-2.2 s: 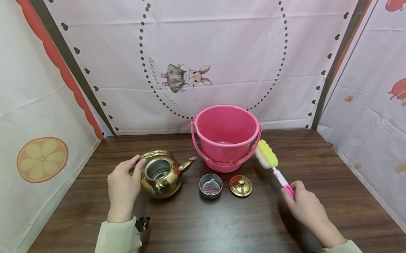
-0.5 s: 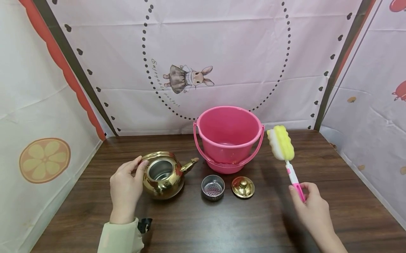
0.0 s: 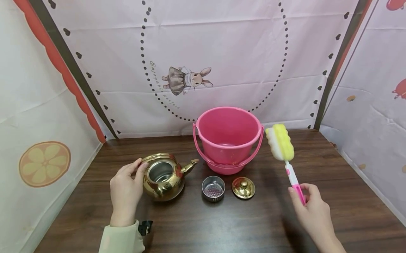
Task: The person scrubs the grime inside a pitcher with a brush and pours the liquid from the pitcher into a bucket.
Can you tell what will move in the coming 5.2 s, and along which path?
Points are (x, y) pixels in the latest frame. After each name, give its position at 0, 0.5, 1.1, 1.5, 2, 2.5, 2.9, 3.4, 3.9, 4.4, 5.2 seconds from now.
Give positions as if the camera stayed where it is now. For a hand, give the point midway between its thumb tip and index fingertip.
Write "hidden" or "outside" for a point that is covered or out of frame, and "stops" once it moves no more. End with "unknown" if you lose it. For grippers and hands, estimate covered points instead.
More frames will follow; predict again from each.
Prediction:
yellow sponge brush with pink and white handle: (285, 158) (283, 160) (280, 160) (276, 161) (271, 163) (263, 166) (258, 168) (253, 171) (245, 175) (235, 181) (225, 188)
right hand: (286, 186) (283, 189) (279, 189) (276, 190) (272, 192) (264, 195) (260, 198) (256, 201) (251, 204) (244, 210) (235, 215)

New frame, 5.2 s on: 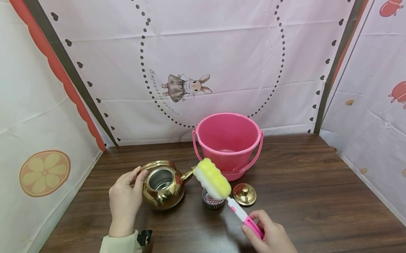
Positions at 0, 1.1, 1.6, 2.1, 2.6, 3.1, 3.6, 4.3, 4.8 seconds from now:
yellow sponge brush with pink and white handle: (225, 195) (211, 196) (201, 196) (193, 192) (190, 189) (187, 184) (185, 181) (176, 177) (169, 176)
right hand: (236, 223) (224, 219) (219, 216) (214, 208) (210, 200) (209, 191) (212, 183) (202, 177) (191, 170)

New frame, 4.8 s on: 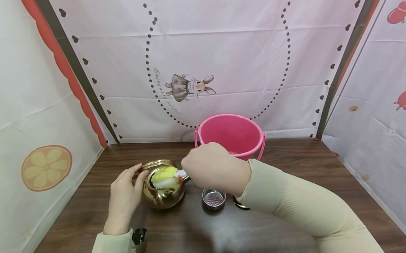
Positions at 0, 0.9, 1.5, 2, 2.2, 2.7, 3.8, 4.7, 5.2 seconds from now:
left hand: (137, 166) (149, 161) stops
right hand: (193, 170) (178, 173) (183, 176) (182, 175) (181, 176) (182, 175) (183, 176) (186, 178) (186, 176)

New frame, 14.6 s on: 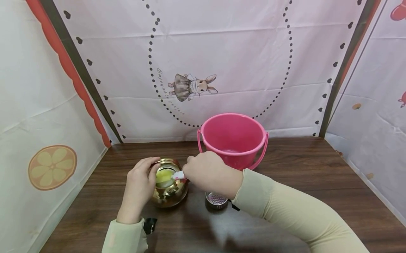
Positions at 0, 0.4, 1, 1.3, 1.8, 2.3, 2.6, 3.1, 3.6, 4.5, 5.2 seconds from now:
yellow sponge brush with pink and white handle: (168, 176) (169, 176) (169, 175) (168, 175) (171, 175) (176, 176) (180, 177) (185, 180) (188, 184) (192, 188) (196, 190)
right hand: (187, 174) (188, 173) (188, 170) (188, 169) (195, 172) (198, 175) (204, 178) (209, 190) (210, 196) (214, 204) (217, 206)

